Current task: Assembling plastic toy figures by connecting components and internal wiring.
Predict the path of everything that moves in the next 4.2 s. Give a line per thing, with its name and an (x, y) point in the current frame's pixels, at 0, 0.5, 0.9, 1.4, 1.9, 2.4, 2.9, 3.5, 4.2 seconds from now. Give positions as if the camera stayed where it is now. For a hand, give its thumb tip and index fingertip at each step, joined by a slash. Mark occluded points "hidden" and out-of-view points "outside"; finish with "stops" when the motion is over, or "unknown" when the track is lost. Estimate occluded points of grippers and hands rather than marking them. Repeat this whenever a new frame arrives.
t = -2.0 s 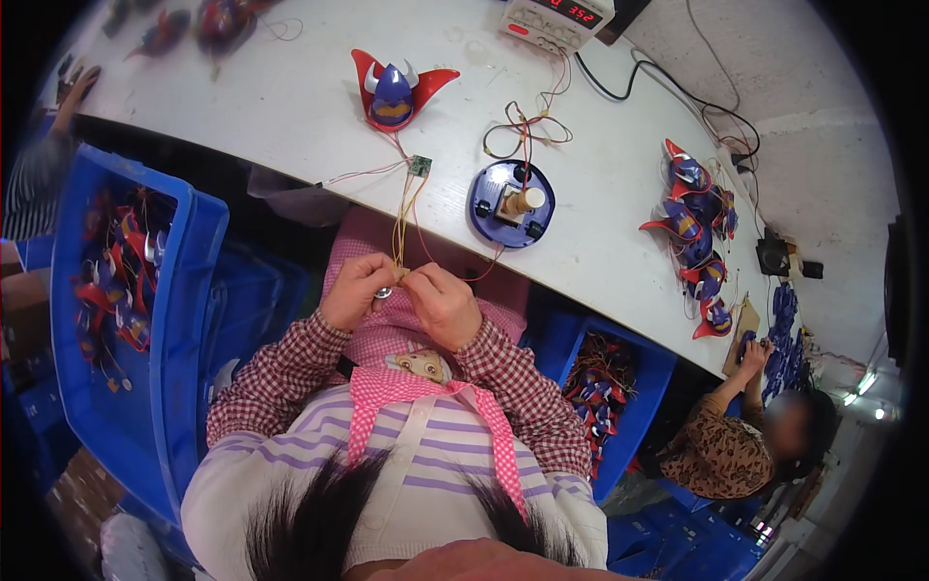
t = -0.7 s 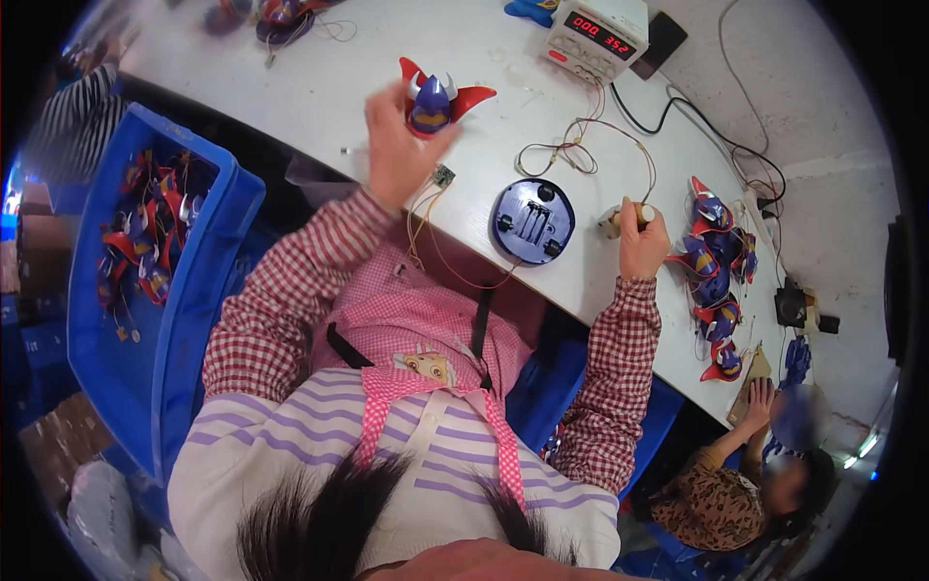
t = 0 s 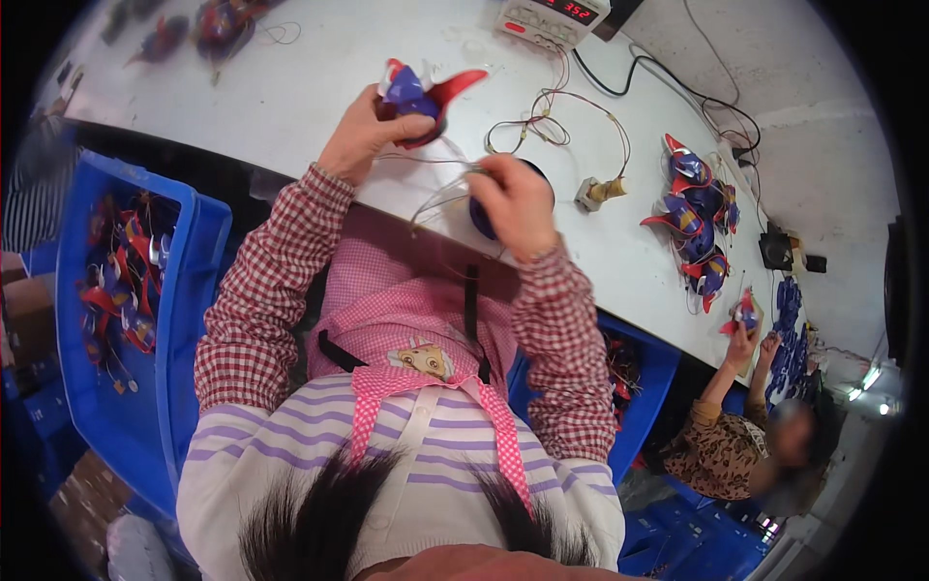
purple horned toy head with red collar: (414, 102) (523, 186) (73, 323) (115, 328) hidden hidden hidden hidden hidden
round blue toy base: (508, 198) (564, 188) (110, 319) hidden hidden hidden hidden hidden hidden
wired power test plug: (599, 192) (599, 192) (599, 192) (599, 192) (599, 192) (599, 192) (599, 192) (599, 192) (610, 150)
purple horned toy head with red collar: hidden hidden hidden (657, 189) (657, 189) (648, 181) (681, 195) (455, 109) (385, 73)
round blue toy base: hidden hidden hidden (679, 219) (679, 219) (665, 213) (751, 211) (590, 207) (532, 190)
circuit board with wire bundle: hidden hidden hidden hidden hidden hidden hidden (411, 224) (366, 160)
small wired switch board: hidden hidden hidden hidden hidden hidden hidden (451, 292) (411, 256)
left hand: (426, 124)/(403, 96) (518, 227)/(485, 165) (110, 339)/(63, 301) (120, 358)/(110, 346) (572, 288)/(571, 231) (668, 199)/(625, 154) (688, 220)/(669, 165) (467, 154)/(431, 50) (393, 97)/(356, 60)
right hand: (470, 182)/(476, 170) (542, 184)/(557, 154) (309, 267)/(280, 204) (445, 260)/(446, 232) (691, 189)/(694, 188) (672, 196)/(682, 193) (755, 219)/(758, 208) (629, 206)/(627, 185) (613, 151)/(621, 155)

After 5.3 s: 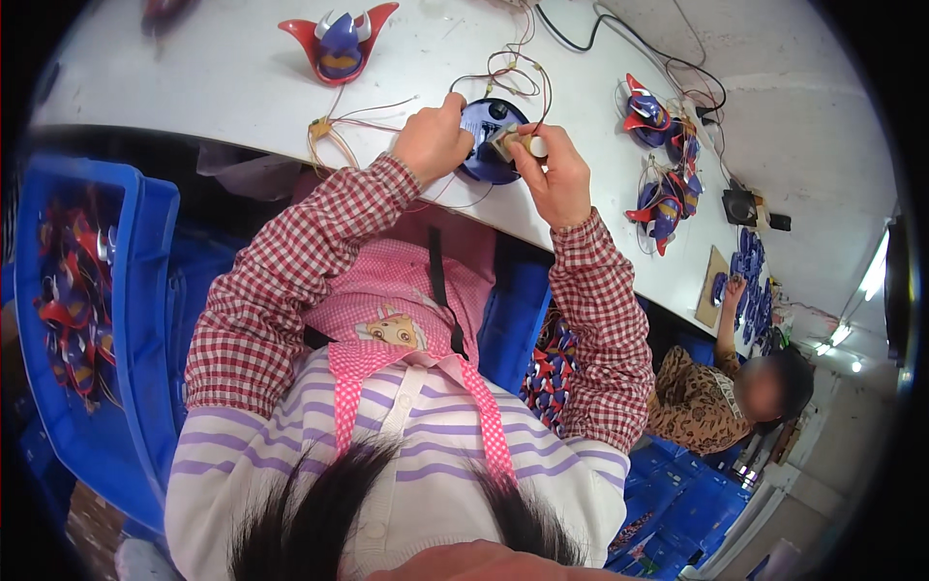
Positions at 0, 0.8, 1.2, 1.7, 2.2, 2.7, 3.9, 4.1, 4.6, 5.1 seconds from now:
wired power test plug: (518, 144) (494, 147) stops
circuit board with wire bundle: (319, 129) (319, 129) (319, 129) (319, 129) (319, 129) (319, 129) (326, 113) stops
small wired switch board: (368, 218) (368, 218) (368, 218) (368, 218) (368, 218) (372, 222) (389, 191) (389, 194) (386, 196) (383, 198)
left hand: (460, 130)/(455, 108) (453, 134)/(453, 113) (453, 133)/(452, 111) (320, 147)/(310, 122) (289, 164)/(293, 137) (305, 203)/(297, 173) (326, 114)/(323, 110) stops
right hand: (513, 150)/(525, 132) (495, 162)/(493, 138) (490, 151)/(495, 134) (497, 198)/(515, 167) (359, 236)/(382, 207) (382, 217)/(373, 211) (403, 176)/(389, 182) (405, 179)/(390, 184) unknown

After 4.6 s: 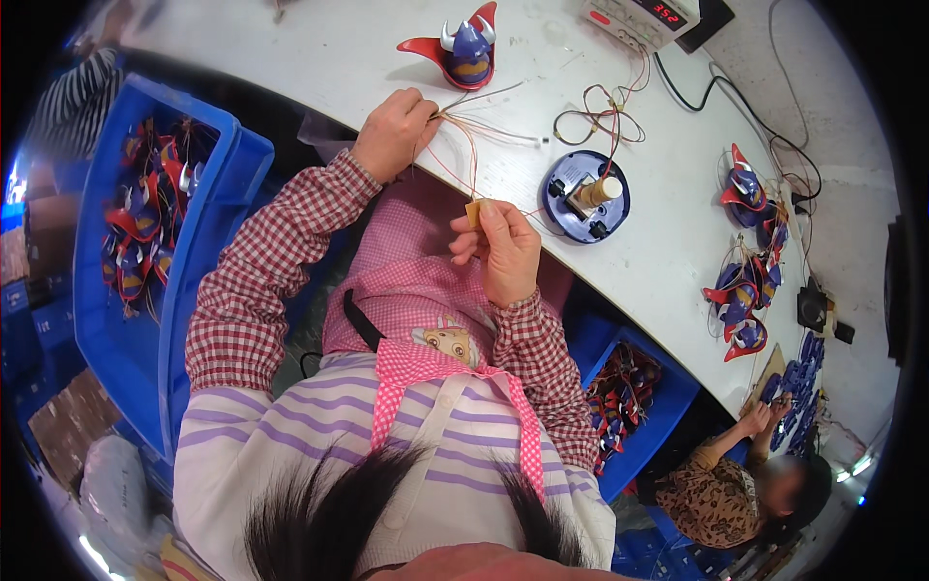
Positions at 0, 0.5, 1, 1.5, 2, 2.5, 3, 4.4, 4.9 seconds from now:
circuit board with wire bundle: (437, 113) (439, 112) (419, 122) (419, 122) (419, 122) (419, 122) (419, 122) (427, 118) (426, 116)
small wired switch board: (477, 212) (473, 213) (476, 213) (460, 218) (455, 221) (458, 223) (464, 230) (466, 226) (464, 221)
left hand: (436, 116)/(433, 109) (436, 116)/(434, 108) (414, 195)/(409, 171) (451, 222)/(452, 228) (449, 225)/(444, 236) (449, 225)/(447, 233) (457, 234)/(455, 239) (462, 229)/(461, 235) (460, 221)/(459, 230)

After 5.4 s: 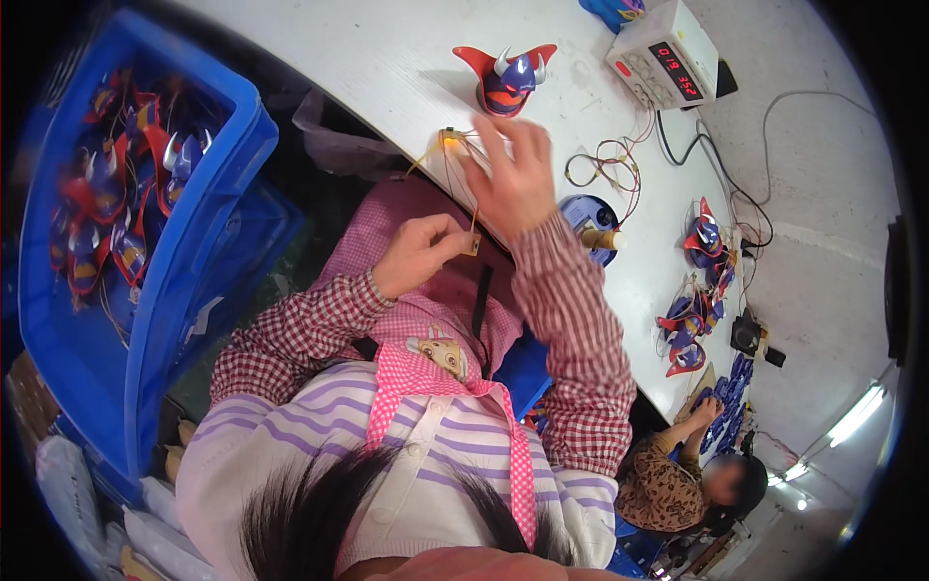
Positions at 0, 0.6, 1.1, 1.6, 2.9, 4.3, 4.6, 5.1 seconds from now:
wired power test plug: (601, 238) (601, 238) (601, 238) (601, 238) (601, 238) (606, 233) (598, 249) (644, 241)
round blue toy base: (589, 228) (589, 228) (589, 228) (589, 228) (589, 228) (594, 234) (600, 226) (611, 237)
small wired switch board: (472, 243) (473, 249) (469, 248) (449, 245) (452, 236) hidden hidden (496, 229)
left hand: (465, 242)/(463, 249) (396, 198)/(382, 169) (404, 235)/(406, 231) (440, 244)/(443, 246) (453, 232)/(450, 240) (562, 258)/(591, 186) (565, 255)/(590, 183) (469, 84)/(430, 46)
right hand: (474, 157)/(481, 136) (476, 251)/(482, 234) (478, 249)/(480, 239) (459, 248)/(459, 240) (469, 248)/(470, 239) (587, 227)/(601, 219) (585, 239)/(600, 231) (654, 228)/(668, 228)

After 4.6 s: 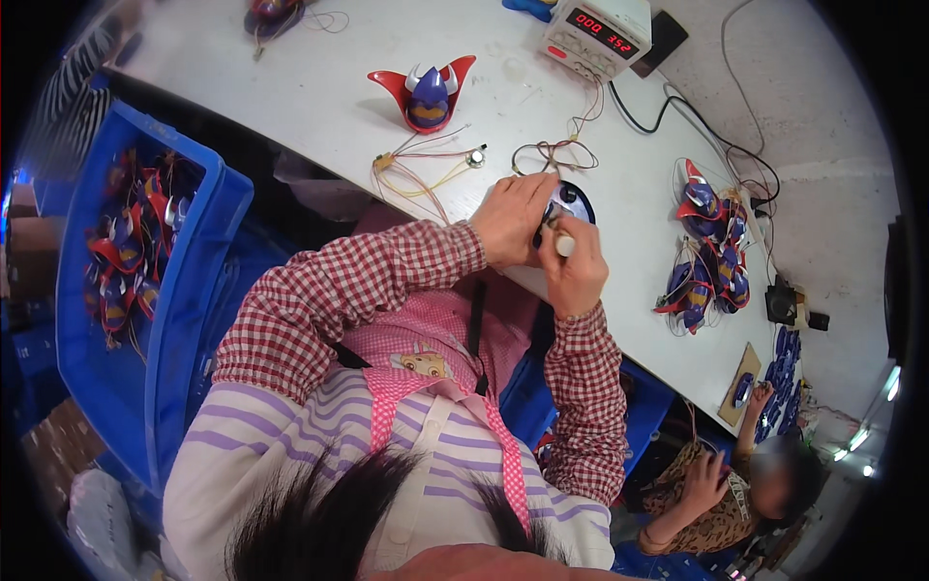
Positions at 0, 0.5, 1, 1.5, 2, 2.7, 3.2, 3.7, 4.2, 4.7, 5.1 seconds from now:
wired power test plug: (560, 237) (623, 222) stops
purple horned toy head with red collar: (428, 97) (428, 97) (435, 97) (469, 89) (561, 208) (39, 342) (130, 334) hidden hidden hidden hidden
round blue toy base: (566, 215) (549, 215) (549, 215) (549, 215) (568, 238) (56, 304) hidden hidden hidden hidden hidden
circuit board with wire bundle: (385, 163) (385, 163) (398, 144) (553, 155) hidden hidden hidden hidden hidden hidden hidden
small wired switch board: hidden (460, 239) (472, 243) (483, 247) (500, 269) (114, 368) hidden hidden hidden hidden hidden
purple horned toy head with red collar: hidden (687, 295) (687, 295) (687, 295) (687, 295) (687, 295) (687, 295) (687, 295) (681, 309) (690, 337) (698, 267)
round blue toy base: hidden hidden hidden hidden hidden hidden hidden (697, 291) (695, 300) (694, 307) (692, 327)
left hand: (547, 256)/(554, 175) (401, 110)/(366, 86) (437, 111)/(410, 70) (472, 97)/(466, 85) (544, 230)/(545, 168) (43, 340)/(45, 321) (143, 358)/(139, 336) (165, 273)/(171, 249) (677, 301)/(707, 313) (674, 327)/(707, 321) (702, 309)/(697, 273)
right hand: (550, 231)/(563, 219) (633, 207)/(650, 203) (384, 167)/(389, 157) (546, 168)/(554, 162) (584, 210)/(603, 208) (404, 230)/(401, 194) (388, 264)/(390, 247) (662, 314)/(675, 306) (693, 295)/(691, 292) (701, 314)/(695, 310) (712, 336)/(709, 330)

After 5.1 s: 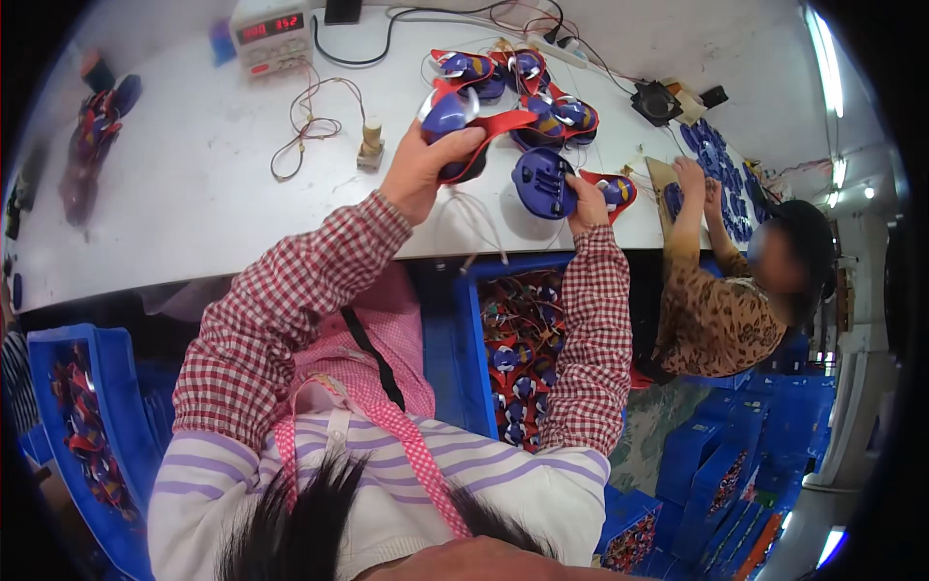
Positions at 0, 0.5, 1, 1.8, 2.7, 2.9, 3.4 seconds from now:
wired power test plug: (370, 148) (370, 148) (370, 148) (373, 148) (301, 209) stops
purple horned toy head with red collar: (453, 123) (220, 258) (171, 186) (186, 178) stops
round blue toy base: (544, 183) (479, 205) (311, 217) (309, 240) (319, 216) stops
left hand: (482, 155)/(468, 130) (210, 311)/(205, 206) (186, 201)/(168, 177) (256, 255)/(241, 227) (307, 183)/(305, 181) stops
right hand: (578, 176)/(570, 173) (517, 197)/(509, 191) (354, 226)/(352, 227) (375, 151)/(396, 127) (321, 220)/(315, 196) (318, 225)/(309, 202) (314, 222)/(314, 201)

